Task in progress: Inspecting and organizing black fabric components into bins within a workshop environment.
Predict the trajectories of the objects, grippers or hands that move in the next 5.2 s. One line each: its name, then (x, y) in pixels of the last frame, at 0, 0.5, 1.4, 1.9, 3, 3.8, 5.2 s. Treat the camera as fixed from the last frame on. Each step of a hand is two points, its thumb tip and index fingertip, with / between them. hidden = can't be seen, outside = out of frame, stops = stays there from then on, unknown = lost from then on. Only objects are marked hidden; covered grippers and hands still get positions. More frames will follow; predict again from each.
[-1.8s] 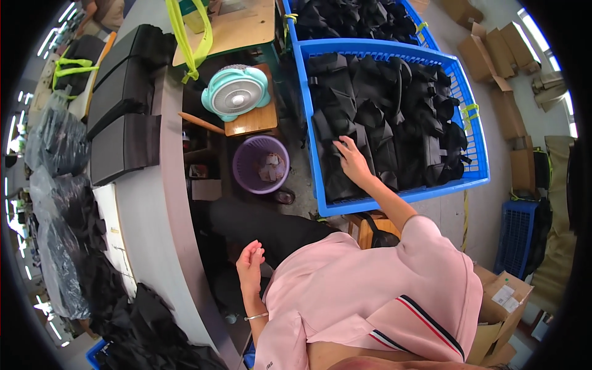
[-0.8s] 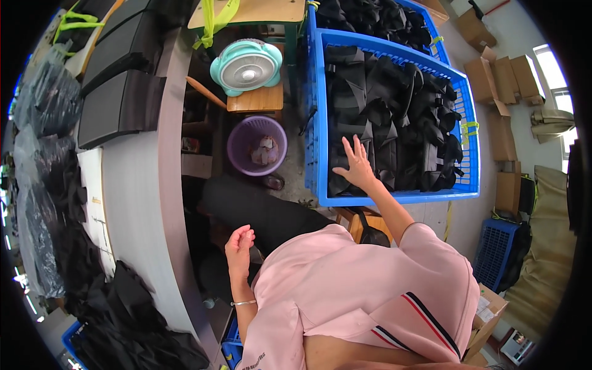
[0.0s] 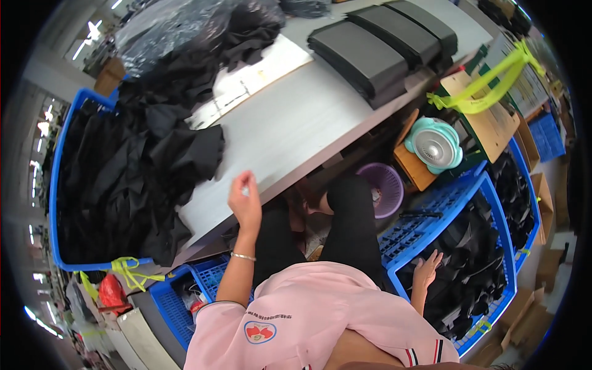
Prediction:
black fabric pouch: (197, 154) (197, 154) (265, 157) (344, 204) (278, 190) (265, 229) (257, 229)
left hand: (252, 179)/(248, 174) (198, 163)/(198, 157) (288, 208)/(293, 198) (310, 190)/(308, 158) (252, 139)/(263, 139) (243, 174)/(253, 174) (270, 223)/(273, 213)
right hand: (418, 261)/(435, 249) (302, 201)/(297, 190) (282, 174)/(286, 172) (322, 198)/(325, 196) (288, 228)/(285, 217) (291, 209)/(281, 212) (282, 212)/(279, 204)

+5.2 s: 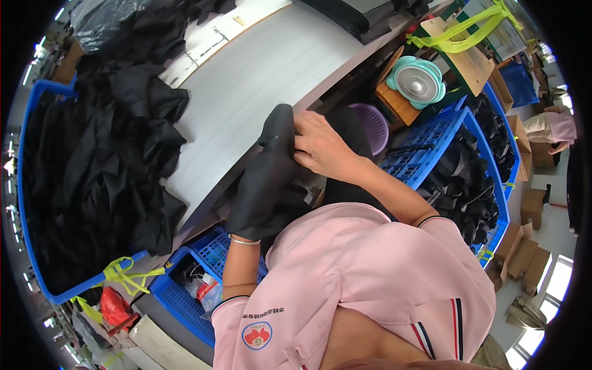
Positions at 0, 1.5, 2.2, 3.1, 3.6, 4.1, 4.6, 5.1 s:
black fabric pouch: (266, 176) (232, 123) (254, 88) (249, 73) (243, 70) stops
dark grey insert panel: outside outside outside outside outside outside (316, 65) (312, 129)
left hand: (275, 169)/(276, 159) (222, 147)/(233, 137) (230, 103)/(232, 94) (249, 108)/(243, 95) (224, 113)/(213, 97) (233, 126)/(221, 116) (294, 128)/(306, 117) (310, 146)/(327, 116)
right hand: (294, 150)/(289, 141) (294, 83)/(292, 77) (271, 108)/(268, 106) (271, 101)/(274, 94) (295, 90)/(291, 72) (344, 3)/outside (340, 97)/(341, 90) (342, 160)/(342, 163)

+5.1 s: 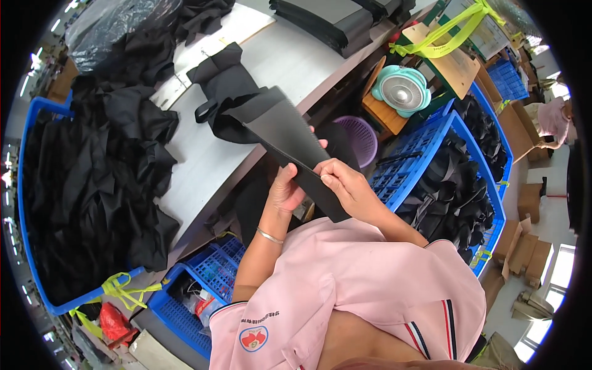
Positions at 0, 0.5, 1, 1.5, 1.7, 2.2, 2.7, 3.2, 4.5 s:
black fabric pouch: (228, 92) (228, 92) (235, 84) (279, 105) (282, 106) (283, 108) (283, 108) (274, 96) (246, 126)
dark grey insert panel: (294, 148) (277, 156) (290, 153) (298, 162) (303, 164) (311, 163) (307, 168) (287, 162) hidden
left hand: (292, 165)/(310, 133) (289, 161)/(284, 147) (252, 136)/(255, 119) (286, 175)/(255, 144) (291, 161)/(261, 133) (286, 167)/(282, 139) (291, 166)/(282, 143) (262, 165)/(248, 147) (249, 182)/(239, 175)
right hand: (325, 177)/(325, 179) (305, 183)/(302, 161) (300, 164)/(294, 141) (292, 116)/(286, 113) (297, 114)/(287, 114) (301, 126)/(292, 123) (301, 123)/(288, 124) (290, 123)/(288, 116) (263, 180)/(263, 173)

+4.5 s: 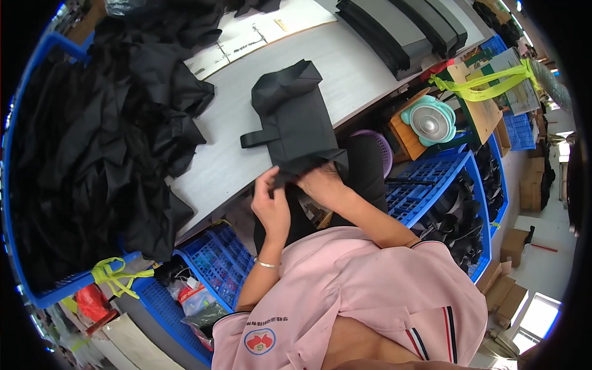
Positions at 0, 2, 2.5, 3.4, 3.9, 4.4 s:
black fabric pouch: hidden hidden (149, 71) (359, 128) (368, 149) (334, 143)
left hand: (282, 181)/(273, 171) (256, 146)/(254, 138) (148, 88)/(149, 78) (379, 186)/(384, 177) (337, 140)/(344, 134) (297, 100)/(296, 106)
right hand: (293, 181)/(293, 172) (415, 236)/(420, 226) (406, 185)/(406, 176) (338, 130)/(334, 122) (341, 122)/(336, 109) (359, 167)/(366, 152)

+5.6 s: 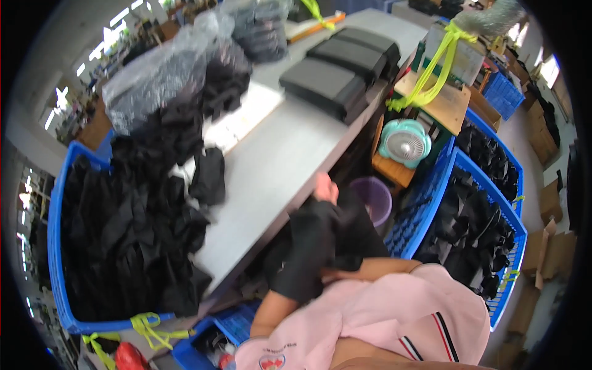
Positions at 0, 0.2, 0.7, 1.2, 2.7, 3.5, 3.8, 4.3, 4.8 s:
black fabric pouch: (308, 248) (277, 237) (275, 255) (268, 233) (259, 172) (255, 176) (254, 176) (262, 159) (260, 160)
left hand: (321, 197)/(315, 185) (271, 186)/(261, 174) (261, 224)/(260, 215) (294, 227)/(282, 209) (250, 203)/(245, 192) (279, 213)/(275, 210) (279, 213)/(275, 212) (262, 189)/(256, 189) (250, 197)/(241, 185)
right hand: (286, 242)/(286, 244) (310, 225)/(309, 226) (309, 224)/(306, 230) (305, 211)/(304, 185) (286, 199)/(286, 190) (286, 200)/(286, 193) (287, 198)/(288, 191) (296, 177)/(299, 168) (306, 164)/(303, 152)

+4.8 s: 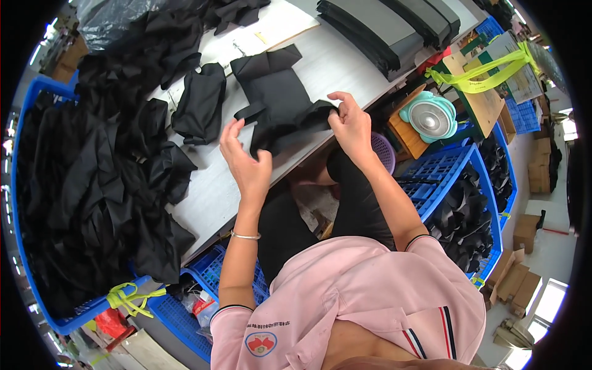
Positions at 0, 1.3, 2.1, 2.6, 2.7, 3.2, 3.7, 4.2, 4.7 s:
black fabric pouch: (279, 100) (273, 104) (273, 104) (269, 99) (269, 98) (315, 101) (311, 117) (332, 136) (339, 140)
dark grey insert panel: (375, 20) (349, 110) (317, 192) (321, 180) (320, 179) (326, 166) (322, 195) (330, 206) (344, 199)
left hand: (253, 145)/(244, 129) (316, 189)/(327, 173) (328, 197)/(328, 175) (253, 140)/(251, 128) (252, 141)/(255, 124) (308, 167)/(323, 153) (285, 191)/(273, 175) (309, 193)/(308, 173) (323, 199)/(326, 177)
right hand: (332, 114)/(332, 99) (353, 145)/(357, 144) (356, 216)/(363, 200) (343, 194)/(340, 177) (341, 193)/(340, 174) (332, 178)/(331, 155) (324, 163)/(320, 151) (333, 167)/(335, 152) (345, 157)/(337, 146)

